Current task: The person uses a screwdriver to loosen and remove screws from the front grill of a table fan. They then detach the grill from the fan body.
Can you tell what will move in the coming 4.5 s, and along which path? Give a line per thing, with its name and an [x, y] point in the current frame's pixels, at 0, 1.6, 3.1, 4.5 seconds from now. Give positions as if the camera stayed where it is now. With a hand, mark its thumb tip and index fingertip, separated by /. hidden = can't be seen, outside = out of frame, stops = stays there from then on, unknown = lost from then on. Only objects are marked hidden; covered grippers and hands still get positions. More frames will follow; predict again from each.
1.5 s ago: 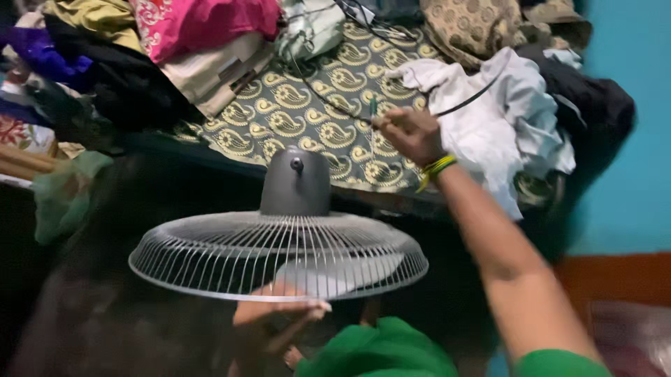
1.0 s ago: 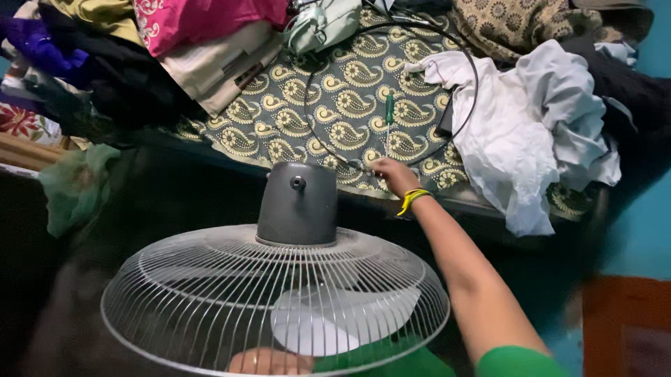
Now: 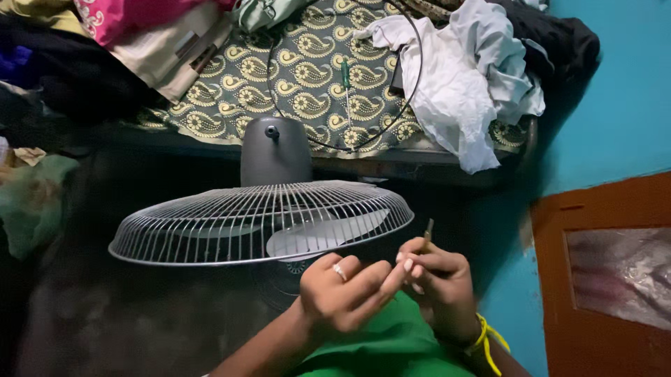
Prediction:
grey pedestal fan with wire grill: [270, 204] [270, 204] [249, 232] [280, 236]
small olive-green pen-like tool: [428, 236] [362, 121] [442, 272] [380, 111]
right hand: [414, 267]/[403, 263] [363, 122]/[362, 118] [446, 273]/[440, 255] [365, 116]/[358, 122]

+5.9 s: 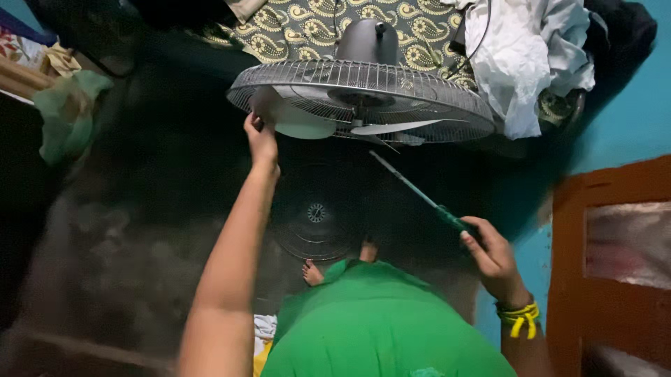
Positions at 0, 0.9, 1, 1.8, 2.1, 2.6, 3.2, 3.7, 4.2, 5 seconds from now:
grey pedestal fan with wire grill: [362, 92] [374, 85] [371, 90] [377, 96] [374, 95] [386, 84] [373, 92] [372, 89] [383, 96] [403, 83]
green-handled screwdriver: [435, 206] [529, 202] [540, 197] [544, 204] [613, 209] [561, 218] [493, 166] [449, 149] [430, 148] [592, 95]
left hand: [272, 118]/[254, 111] [425, 148]/[433, 138] [429, 158]/[436, 146] [276, 108]/[244, 78] [286, 76]/[292, 58] [312, 68]/[308, 51] [313, 111]/[283, 94] [320, 106]/[294, 81] [317, 106]/[309, 94] [274, 59]/[289, 64]
right hand: [466, 235]/[459, 222] [558, 239]/[534, 226] [568, 239]/[543, 228] [598, 223]/[595, 206] [637, 187]/[622, 183] [632, 208]/[594, 211] [516, 182]/[512, 163] [460, 171]/[463, 152] [440, 163]/[454, 150] [547, 101]/[520, 101]

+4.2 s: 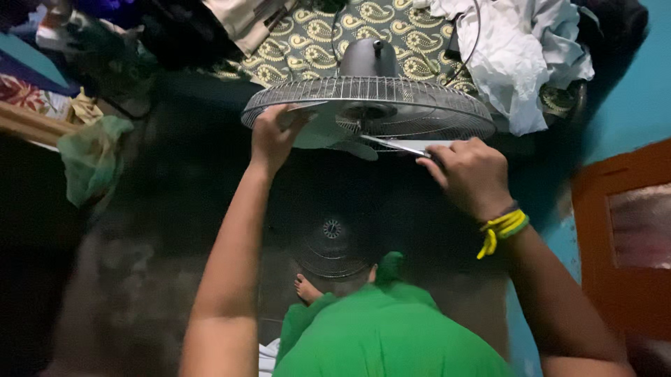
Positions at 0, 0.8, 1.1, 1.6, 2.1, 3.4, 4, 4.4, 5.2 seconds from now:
grey pedestal fan with wire grill: [367, 105] [387, 91] [397, 70] [406, 58] [401, 59] outside outside outside outside
green-handled screwdriver: [409, 150] [549, 103] [580, 126] [568, 143] [568, 157] [396, 105] [403, 96] outside outside
left hand: [305, 117]/[297, 106] [262, 76]/[278, 80] [279, 25]/[298, 34] outside/[322, 5] outside/[313, 1] outside outside outside outside
right hand: [423, 164]/[436, 151] [522, 100]/[498, 102] [532, 110]/[509, 102] [525, 124]/[515, 113] [521, 127]/[508, 122] [423, 69]/[427, 76] [429, 64]/[436, 84] outside outside

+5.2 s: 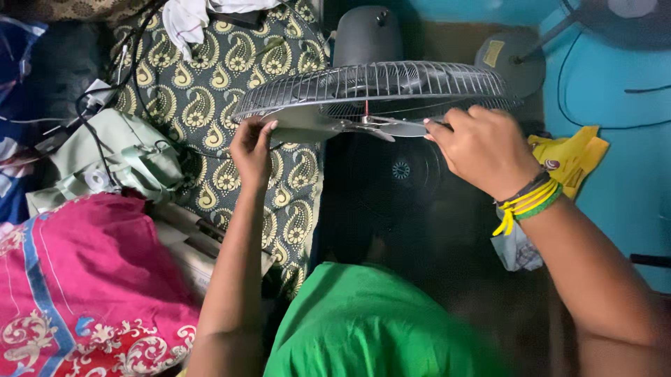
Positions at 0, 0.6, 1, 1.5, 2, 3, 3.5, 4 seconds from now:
green-handled screwdriver: [417, 125] [411, 125] [397, 125] [381, 122] [378, 120] [368, 122] [365, 117] [374, 131]
left hand: [272, 124]/[268, 123] [274, 127]/[270, 123] [297, 132]/[287, 108] [304, 126]/[305, 117] [305, 125]/[307, 118] [317, 125]/[318, 114] [322, 127]/[323, 117] [321, 127]/[322, 119]
right hand: [433, 141]/[429, 129] [428, 140]/[429, 132] [417, 138]/[422, 134] [406, 146]/[410, 142] [406, 133]/[411, 134] [385, 140]/[391, 137] [385, 129]/[392, 133] [384, 138]/[381, 132]

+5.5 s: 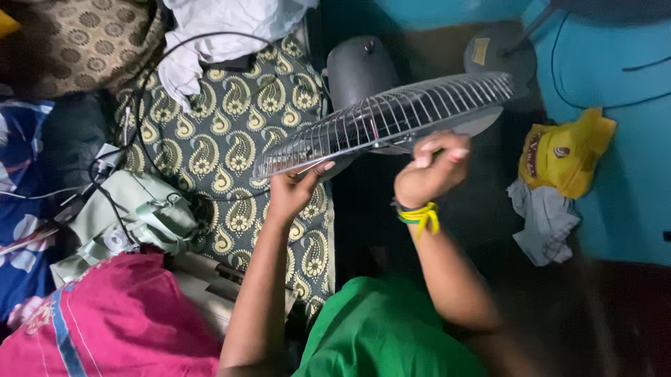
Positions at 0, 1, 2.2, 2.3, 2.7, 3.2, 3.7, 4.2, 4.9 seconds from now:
grey pedestal fan with wire grill: [375, 117] [375, 123] [367, 125] [367, 127] [366, 128] [362, 132] [371, 125] stops
green-handled screwdriver: [419, 147] [430, 157] [393, 152] [391, 153] [397, 149] [393, 150] [398, 149] stops
left hand: [321, 168]/[326, 160] [321, 169]/[323, 160] [324, 172]/[326, 164] [333, 176]/[329, 166] [327, 177]/[332, 166] [330, 174]/[334, 163] stops
right hand: [450, 141]/[436, 144] [425, 164]/[435, 153] [427, 162]/[433, 147] [422, 165]/[429, 152] [417, 171]/[421, 162] [412, 164]/[416, 156] [427, 159]/[418, 142] [426, 161]/[433, 158] [419, 164]/[420, 142]

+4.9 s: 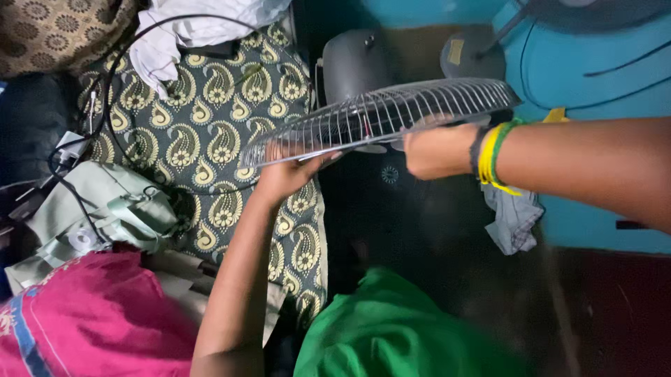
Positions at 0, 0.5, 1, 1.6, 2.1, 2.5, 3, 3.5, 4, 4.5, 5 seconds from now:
grey pedestal fan with wire grill: [369, 113] [372, 112] [377, 109] [375, 105] [380, 118] [371, 111] [374, 113] [382, 110] stops
green-handled screwdriver: [398, 137] [407, 138] [447, 142] [433, 134] [435, 138] [415, 150] [458, 133] [448, 124] [447, 125] [452, 124] [447, 126]
left hand: [329, 158]/[330, 150] [334, 155]/[323, 145] [330, 152]/[324, 147] [326, 149]/[325, 143] [326, 169]/[334, 151] [320, 168]/[332, 152] [325, 171]/[337, 155] [336, 157]/[336, 147] stops
right hand: [417, 150]/[418, 128] [442, 155]/[423, 132] [441, 150]/[445, 140] [429, 127]/[433, 136] [408, 143]/[411, 149] [390, 142]/[398, 144] [439, 125]/[439, 127] [430, 125]/[427, 126] [420, 128]/[417, 125] [427, 126]/[425, 129] [420, 127]/[416, 128]

